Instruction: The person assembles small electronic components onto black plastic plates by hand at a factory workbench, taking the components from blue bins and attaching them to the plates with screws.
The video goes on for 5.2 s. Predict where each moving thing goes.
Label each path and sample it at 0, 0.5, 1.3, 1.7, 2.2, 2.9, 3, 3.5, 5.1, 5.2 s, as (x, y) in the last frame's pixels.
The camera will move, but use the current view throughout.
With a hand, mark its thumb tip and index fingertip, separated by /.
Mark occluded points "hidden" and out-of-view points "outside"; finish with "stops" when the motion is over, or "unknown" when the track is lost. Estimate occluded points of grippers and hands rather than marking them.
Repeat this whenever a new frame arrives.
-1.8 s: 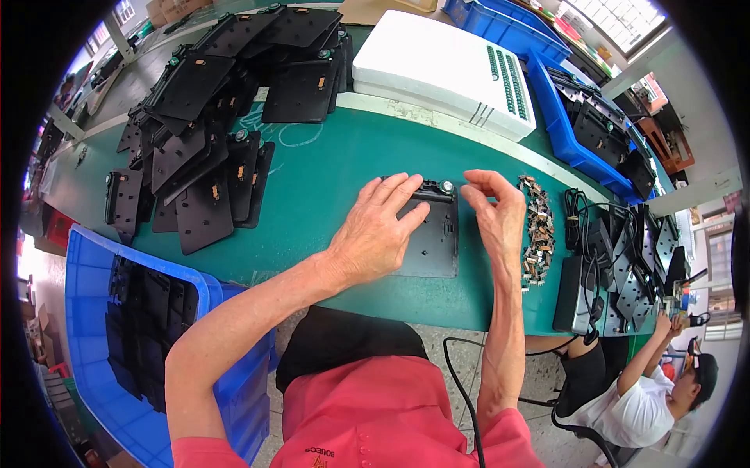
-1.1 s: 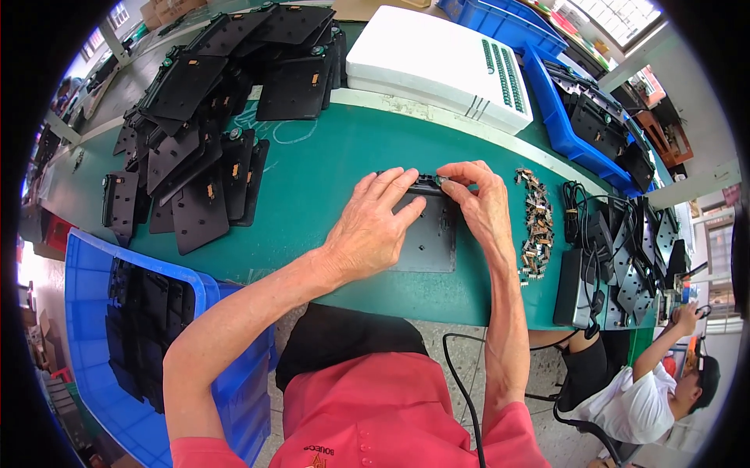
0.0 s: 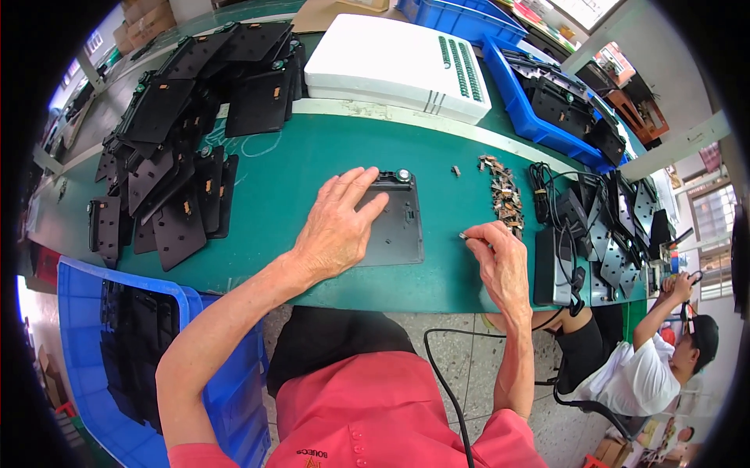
black plastic plate: (384, 220) (384, 220) (384, 220) (384, 220) (384, 220) (384, 220) (384, 220) (384, 220) (453, 225) (453, 228)
small metal and copper component: (463, 235) (415, 213) (408, 216) (411, 212) (408, 211) (407, 213) (408, 213) (410, 215) (493, 215) (494, 215)
right hand: (472, 245)/(472, 236) (419, 223)/(422, 213) (425, 219)/(423, 211) (422, 210)/(413, 206) (427, 210)/(417, 203) (420, 220)/(414, 208) (420, 221)/(415, 209) (422, 223)/(419, 206) (486, 257)/(480, 229) (499, 260)/(494, 230)

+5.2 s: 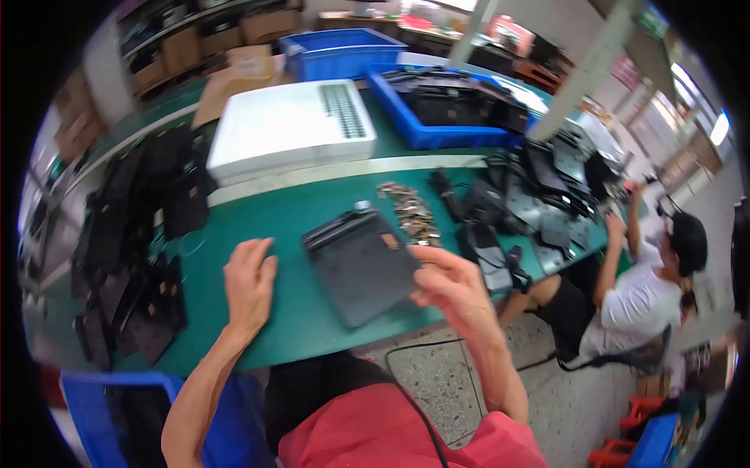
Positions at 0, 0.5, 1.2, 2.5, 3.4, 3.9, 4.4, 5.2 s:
black plastic plate: (361, 264) (353, 258) (373, 238) (83, 296) (93, 308) stops
small metal and copper component: (389, 241) (380, 232) (400, 216) (85, 272) (96, 292) stops
left hand: (271, 259)/(269, 241) (307, 265)/(300, 254) (311, 265)/(305, 251) (330, 265)/(314, 239) (320, 261)/(316, 257) (327, 253)/(320, 251) (235, 275)/(236, 261) (169, 398)/(158, 407)
right hand: (419, 276)/(411, 251) (417, 260)/(405, 237) (435, 241)/(425, 220) (99, 278)/(97, 271) (106, 320)/(113, 298) (122, 319)/(119, 299) (266, 226)/(264, 213) (259, 280)/(257, 274)

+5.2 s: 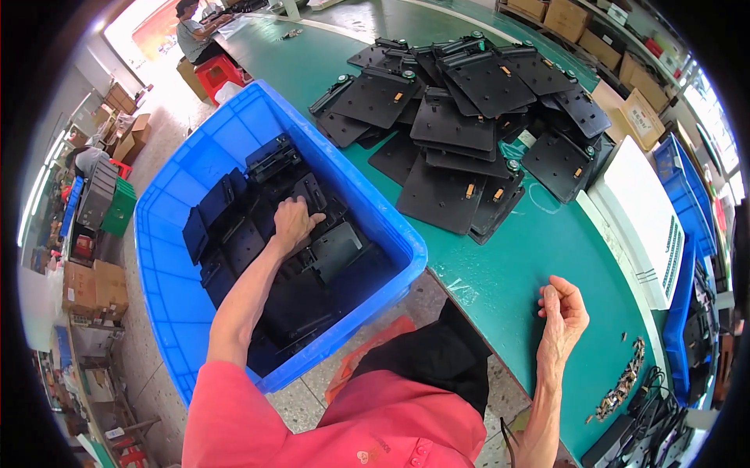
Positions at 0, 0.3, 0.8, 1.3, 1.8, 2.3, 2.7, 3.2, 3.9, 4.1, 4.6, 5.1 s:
black plastic plate: (299, 201) (288, 201) (369, 171) (584, 307) (572, 306) stops
small round green circuit board: hidden hidden hidden hidden hidden hidden (661, 243) (667, 229) (603, 296) (602, 293) (598, 285) (598, 287)
left hand: (318, 215)/(298, 206) (290, 219)/(286, 218) (308, 170)/(310, 178) (552, 287)/(565, 245) (548, 334)/(575, 301) (545, 336)/(575, 306) (548, 340)/(572, 308) (544, 338)/(574, 306) (551, 330)/(577, 300) (550, 330)/(577, 301) unknown
right hand: (549, 287)/(549, 278) (550, 289)/(550, 281) (545, 291)/(546, 268) (585, 338)/(591, 313) (577, 340)/(588, 334) (670, 257)/(670, 248) (662, 247)/(661, 244) (669, 233)/(669, 230) (597, 305)/(604, 288) (600, 300)/(606, 286) (598, 293)/(600, 278) (600, 294)/(599, 280)

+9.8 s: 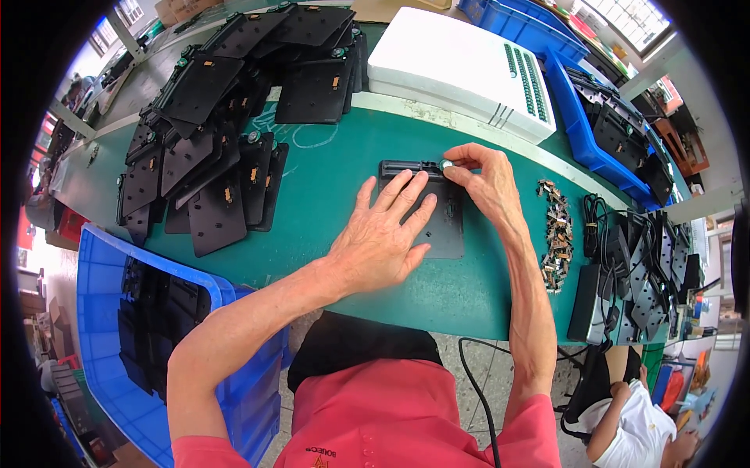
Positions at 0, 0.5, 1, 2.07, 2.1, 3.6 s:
right hand: (449, 171)/(450, 157) (449, 171)/(449, 159) (454, 171)/(452, 157) (537, 172)/(533, 158) (534, 179)/(531, 164) (465, 221)/(463, 208)

